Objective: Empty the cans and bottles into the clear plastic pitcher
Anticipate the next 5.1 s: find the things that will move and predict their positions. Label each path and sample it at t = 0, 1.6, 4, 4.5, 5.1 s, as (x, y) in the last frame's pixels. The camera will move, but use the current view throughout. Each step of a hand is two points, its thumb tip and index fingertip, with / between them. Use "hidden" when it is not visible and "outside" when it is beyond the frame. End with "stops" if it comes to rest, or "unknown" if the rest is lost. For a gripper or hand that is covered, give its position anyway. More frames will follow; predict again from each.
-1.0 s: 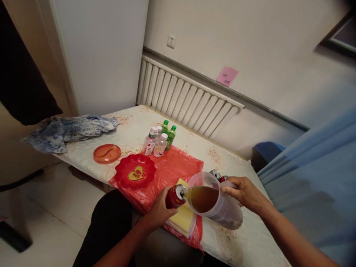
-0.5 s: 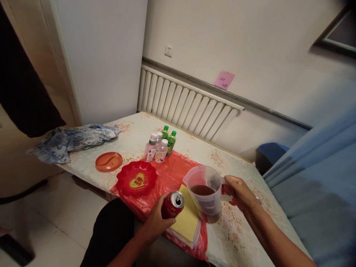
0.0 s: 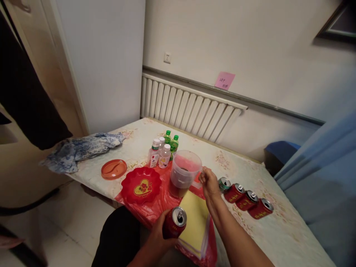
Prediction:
red drink can: (174, 224) (226, 233) (281, 216) stops
left hand: (177, 242)/(174, 210) (222, 250)/(217, 217) unknown
right hand: (204, 168)/(205, 176) (220, 244)/(222, 220) (270, 218)/(278, 216) (271, 218)/(278, 217) (269, 221)/(280, 220)

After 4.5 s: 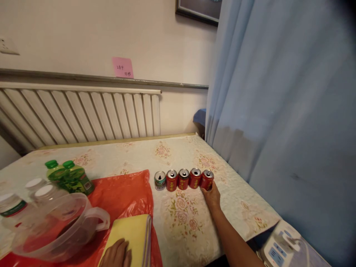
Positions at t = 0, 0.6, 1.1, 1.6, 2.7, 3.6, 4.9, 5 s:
stack of folded cloths, yellow on top: (130, 242) (130, 242) (130, 242) (130, 242) (134, 255) (127, 259) (126, 257) (126, 257)
right hand: (203, 187)/(207, 181) (203, 190)/(209, 182) (203, 211)/(206, 201) (198, 215)/(200, 204) (198, 216)/(197, 211) (198, 217)/(196, 214) stops

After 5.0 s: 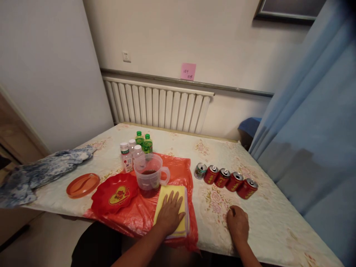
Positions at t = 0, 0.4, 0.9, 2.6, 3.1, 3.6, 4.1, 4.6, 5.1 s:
clear bottle with white and yellow label: (139, 157) (139, 157) (139, 157) (139, 157) (138, 162) (166, 144) (182, 200) (169, 238) (159, 242)
white bottle cap: (137, 148) (137, 148) (137, 148) (137, 148) hidden hidden hidden hidden (183, 205)
right hand: (232, 211)/(230, 208) (232, 211)/(230, 208) (232, 211)/(230, 208) (138, 152)/(134, 143) (140, 156)/(137, 153) (172, 138)/(171, 134) (195, 191)/(189, 186) (180, 238)/(167, 231) (178, 207)/(176, 204)

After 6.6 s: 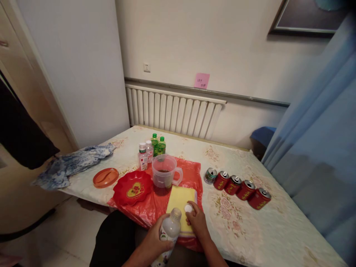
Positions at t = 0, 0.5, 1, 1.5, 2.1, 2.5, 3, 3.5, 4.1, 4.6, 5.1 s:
clear bottle with white and yellow label: (168, 235) (167, 234) (169, 234) (170, 232) (173, 232) (174, 230) stops
left hand: (170, 246)/(172, 216) (170, 244)/(171, 215) (172, 243)/(173, 214) (174, 239)/(175, 211) (178, 241)/(178, 212) (176, 240)/(177, 217) (176, 234)/(176, 218) (180, 236)/(178, 218) (178, 233)/(177, 214) (179, 233)/(177, 214) (178, 235)/(178, 215)
right hand: (188, 213)/(188, 202) (186, 213)/(186, 202) (185, 213)/(185, 202) (179, 219)/(177, 206) (176, 228)/(176, 210) (177, 226)/(178, 204) (176, 225)/(179, 204) (180, 220)/(182, 205) (178, 226)/(181, 203) (178, 226)/(180, 204) (177, 229)/(180, 204)

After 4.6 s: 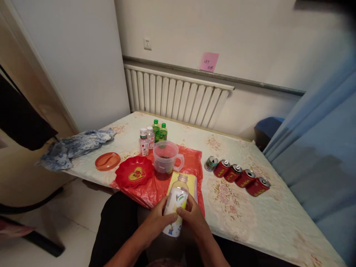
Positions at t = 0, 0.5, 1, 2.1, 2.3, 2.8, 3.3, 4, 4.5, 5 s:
clear plastic pitcher: (165, 159) (165, 159) (165, 159) (165, 159) (165, 159) (165, 159) (165, 159) (162, 158) (167, 150) (176, 164)
clear bottle with white and yellow label: (175, 208) (175, 210) (175, 211) (175, 208) (175, 208) (175, 208) (171, 210) (154, 207) (148, 206) (157, 199)
left hand: (179, 215)/(177, 198) (178, 217)/(178, 198) (178, 222)/(179, 200) (176, 218)/(179, 198) (175, 218)/(179, 198) (176, 217)/(179, 200) (175, 219)/(177, 199) (155, 216)/(160, 195) (152, 214)/(153, 194) (160, 213)/(156, 192)
right hand: (178, 209)/(180, 189) (177, 211)/(180, 189) (175, 213)/(183, 188) (179, 217)/(182, 188) (178, 216)/(182, 189) (177, 217)/(182, 189) (171, 218)/(179, 190) (178, 152)/(176, 162) (187, 142)/(187, 152) unknown

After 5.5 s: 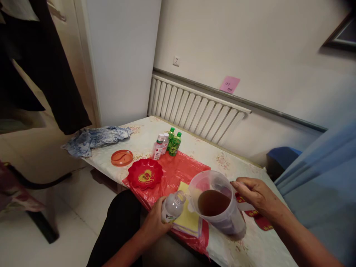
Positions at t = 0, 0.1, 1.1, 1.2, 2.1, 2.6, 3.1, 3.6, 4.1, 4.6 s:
clear plastic pitcher: (217, 203) (217, 204) (219, 204) (219, 204) (217, 204) (211, 203) (195, 175) (177, 164) (178, 167) (178, 167)
clear bottle with white and yellow label: (172, 208) (173, 208) (176, 211) (176, 212) (175, 214) (174, 212) (169, 209) stops
left hand: (172, 224)/(170, 199) (172, 224)/(169, 199) (175, 224)/(173, 202) (175, 225)/(173, 202) (172, 226)/(172, 203) (171, 225)/(170, 202) (167, 224)/(166, 201) (164, 223)/(164, 201) (164, 225)/(165, 202) (165, 226)/(167, 202)
right hand: (230, 183)/(243, 198) (228, 184)/(243, 197) (221, 185)/(237, 195) (221, 185)/(237, 195) (218, 187)/(233, 196) (218, 185)/(230, 196) (214, 160)/(219, 173) (195, 160)/(194, 167) (194, 167)/(193, 174) (200, 170)/(197, 170)

